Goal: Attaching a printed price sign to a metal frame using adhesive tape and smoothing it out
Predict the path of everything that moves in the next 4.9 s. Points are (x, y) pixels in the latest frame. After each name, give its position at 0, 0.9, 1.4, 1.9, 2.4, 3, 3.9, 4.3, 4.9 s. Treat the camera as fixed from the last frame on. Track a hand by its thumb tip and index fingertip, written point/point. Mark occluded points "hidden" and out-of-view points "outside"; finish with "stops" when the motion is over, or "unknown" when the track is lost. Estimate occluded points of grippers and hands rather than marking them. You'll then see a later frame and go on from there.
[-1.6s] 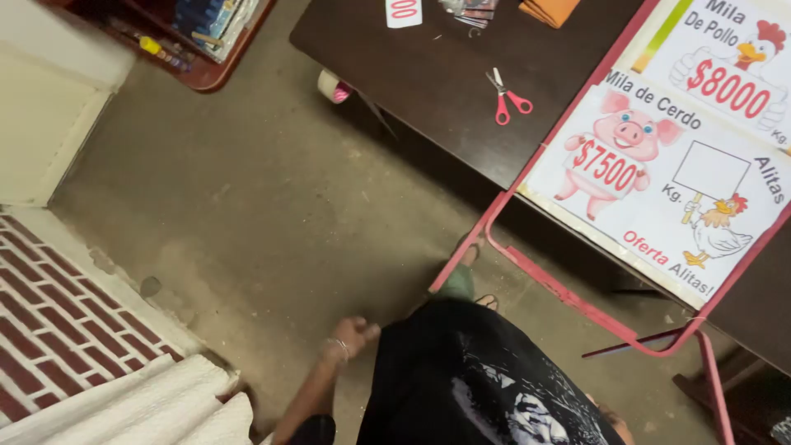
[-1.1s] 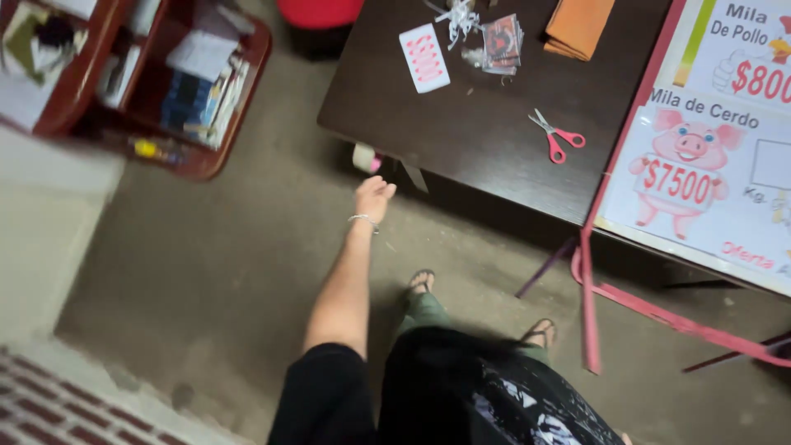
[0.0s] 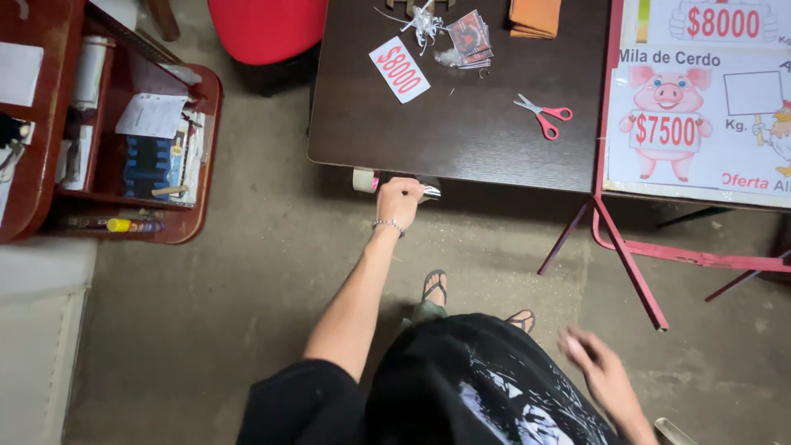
strip of clear adhesive tape: (430, 190) (476, 239) hidden hidden hidden outside (732, 170) (727, 162) (714, 161)
left hand: (421, 189)/(422, 191) (467, 247)/(470, 240) (539, 289)/(563, 227) (542, 260)/(552, 256) (558, 233)/(559, 225) (670, 197)/(668, 203) (609, 147)/(606, 150) (607, 145)/(606, 151) (598, 151)/(597, 157)
right hand: (569, 344)/(563, 330) (483, 247)/(481, 221) (754, 174)/outside unknown

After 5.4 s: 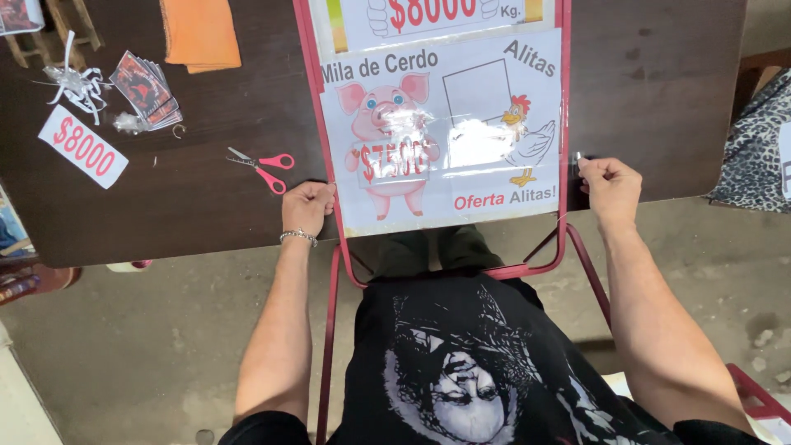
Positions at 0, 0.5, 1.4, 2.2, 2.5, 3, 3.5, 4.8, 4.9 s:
left hand: (331, 189)/(331, 192) (332, 188)/(333, 191) (334, 185)/(334, 198) (327, 188)/(313, 193) (357, 190)/(341, 170) (423, 218)/(387, 168) (408, 219)/(367, 174) (458, 237)/(426, 182) (449, 234)/(413, 182)

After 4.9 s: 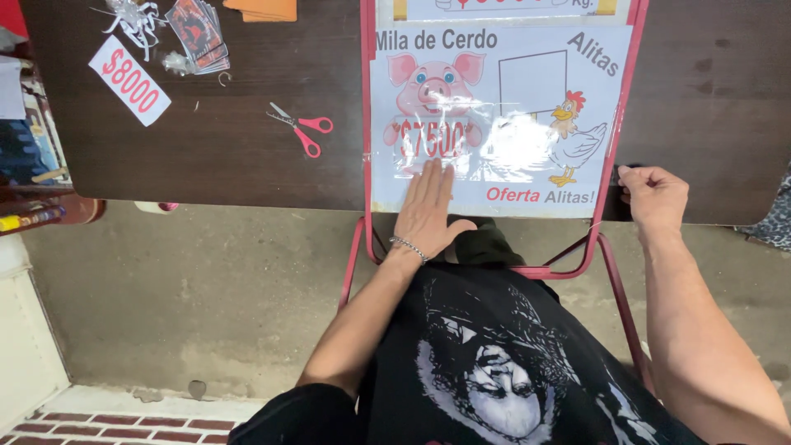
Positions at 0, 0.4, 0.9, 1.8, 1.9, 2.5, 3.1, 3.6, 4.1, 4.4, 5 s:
left hand: (477, 225)/(449, 167) (457, 213)/(418, 167) (439, 206)/(400, 171) (432, 199)/(397, 158) (433, 198)/(397, 158) (428, 196)/(392, 163) (405, 168)/(368, 149) (396, 160)/(339, 140) (375, 173)/(344, 142) (400, 159)/(342, 144) (377, 154)/(344, 148)

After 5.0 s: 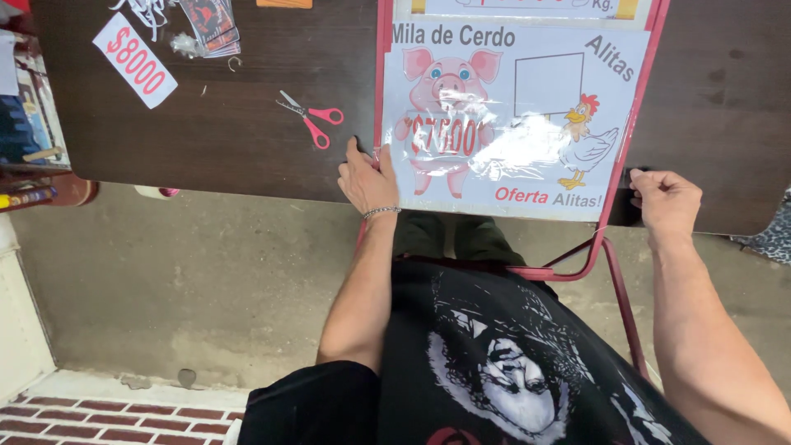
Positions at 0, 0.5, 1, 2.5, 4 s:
left hand: (385, 147)/(352, 139) (384, 147)/(349, 139) (507, 224)/(500, 163) (606, 252)/(618, 181) (574, 237)/(584, 172)

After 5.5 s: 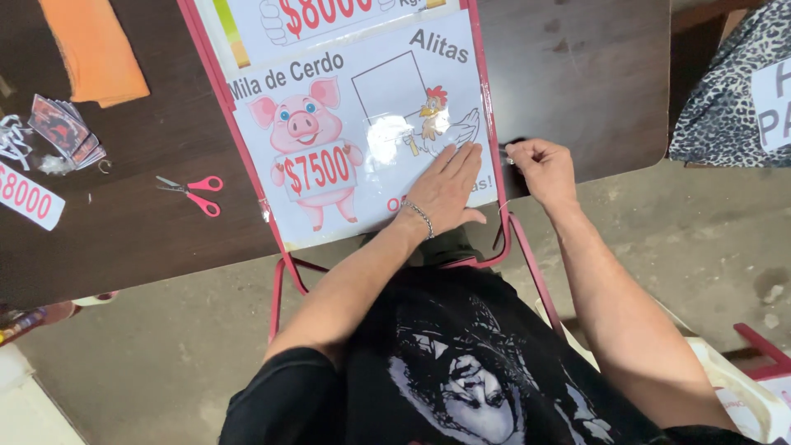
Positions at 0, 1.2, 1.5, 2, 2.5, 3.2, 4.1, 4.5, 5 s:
left hand: (487, 225)/(480, 158) (488, 217)/(489, 159) (490, 217)/(492, 161) (499, 206)/(493, 159) (492, 204)/(492, 159) (485, 202)/(490, 164) (497, 193)/(487, 155) (502, 203)/(500, 160) (506, 183)/(500, 165)
right hand: (512, 151)/(511, 149) (505, 157)/(503, 154) (504, 159)/(500, 157) (509, 158)/(505, 153) (519, 155)/(519, 147) (479, 204)/(494, 143) (494, 210)/(559, 155) (494, 212)/(564, 148) (496, 210)/(571, 153)

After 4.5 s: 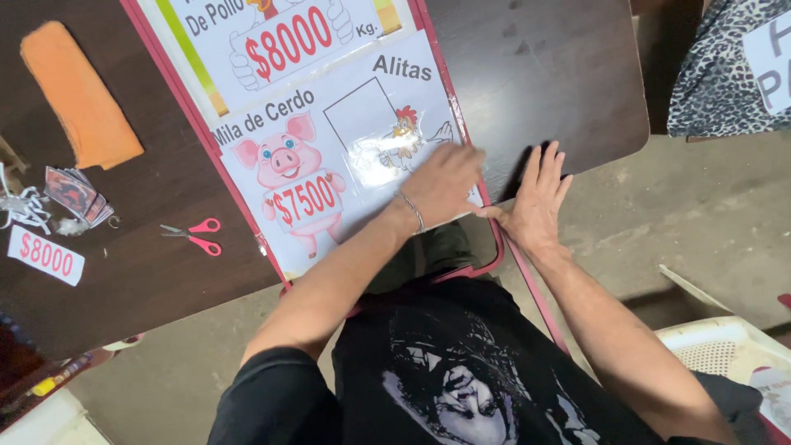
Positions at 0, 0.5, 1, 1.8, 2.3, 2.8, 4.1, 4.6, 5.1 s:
strip of clear adhesive tape: (366, 199) (366, 195) (361, 194) (362, 196) (366, 193) (370, 190) (371, 180) (367, 187) (366, 190)
left hand: (484, 209)/(477, 167) (486, 189)/(477, 172) (479, 152)/(487, 146) (481, 166)/(478, 170) (491, 174)/(476, 144) (490, 157)/(481, 144) (501, 176)/(491, 167) (477, 187)/(471, 167) (496, 235)/(485, 194)
right hand: (478, 219)/(537, 148) (480, 217)/(546, 151) (480, 215)/(554, 153) (492, 231)/(493, 228) (501, 232)/(497, 230) (501, 225)/(496, 222) (500, 219)/(497, 215) (499, 215)/(494, 210) (497, 218)/(497, 208)

